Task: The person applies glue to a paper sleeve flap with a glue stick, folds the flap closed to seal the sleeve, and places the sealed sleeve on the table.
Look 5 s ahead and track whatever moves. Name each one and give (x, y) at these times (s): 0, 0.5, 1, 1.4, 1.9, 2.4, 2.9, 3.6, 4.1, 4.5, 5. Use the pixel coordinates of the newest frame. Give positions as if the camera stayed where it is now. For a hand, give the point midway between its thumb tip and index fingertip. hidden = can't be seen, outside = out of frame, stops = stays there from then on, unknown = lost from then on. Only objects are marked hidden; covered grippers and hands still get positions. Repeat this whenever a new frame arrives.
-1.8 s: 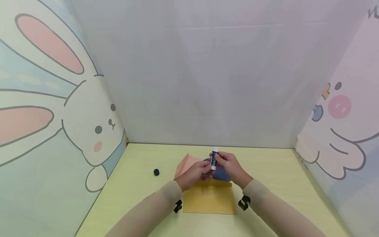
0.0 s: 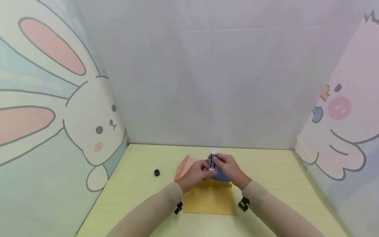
glue stick: (213, 160) (214, 160) (221, 158) (224, 157) (217, 161) (210, 178) (208, 181) (208, 180) (210, 180) stops
left hand: (213, 174) (215, 174) (212, 175) (202, 189) (201, 192) stops
right hand: (211, 159) (212, 159) (221, 154) (220, 158) (214, 164) (207, 184) (206, 187) (206, 188) (208, 187) stops

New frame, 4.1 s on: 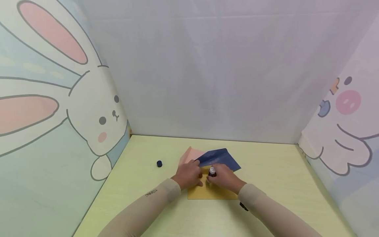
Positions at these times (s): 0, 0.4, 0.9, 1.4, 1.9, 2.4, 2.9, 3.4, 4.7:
glue stick: (212, 173) (212, 173) (214, 173) (216, 172) (218, 172) (221, 172) (220, 171) (212, 170) (210, 172)
right hand: (209, 179) (211, 180) (212, 179) (214, 179) (216, 178) (219, 179) (220, 178) (211, 177) (209, 178)

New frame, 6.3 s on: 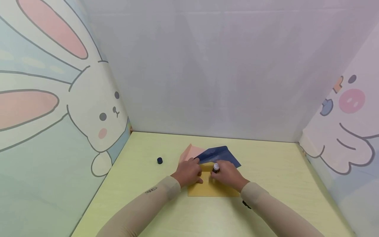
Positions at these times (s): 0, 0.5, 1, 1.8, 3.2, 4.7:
glue stick: (216, 169) (216, 169) (217, 167) (208, 169) (213, 169) (217, 168)

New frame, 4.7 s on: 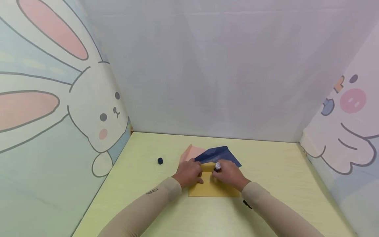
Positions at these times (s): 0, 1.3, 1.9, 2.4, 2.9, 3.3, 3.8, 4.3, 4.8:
glue stick: (217, 169) (222, 163) (210, 168) (208, 169) (208, 169) (210, 169) (212, 169) (215, 169) (216, 169)
right hand: (216, 175) (221, 169) (210, 174) (207, 176) (208, 176) (210, 176) (211, 175) (212, 175) (214, 175)

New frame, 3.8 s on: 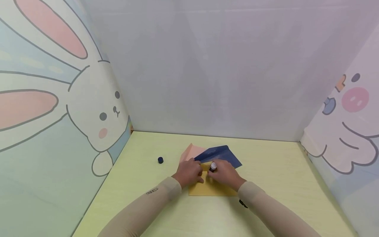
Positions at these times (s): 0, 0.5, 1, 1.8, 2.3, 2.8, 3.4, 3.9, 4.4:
glue stick: (213, 169) (215, 169) (216, 168) (226, 163) (246, 167) (253, 168) (253, 171) (250, 171) (248, 169)
left hand: (202, 183) (202, 183) (202, 183) (202, 183) (203, 180) (213, 179) (211, 185) (216, 184) (218, 185)
right hand: (211, 175) (213, 174) (214, 174) (222, 166) (244, 170) (252, 170) (251, 172) (250, 173) (248, 171)

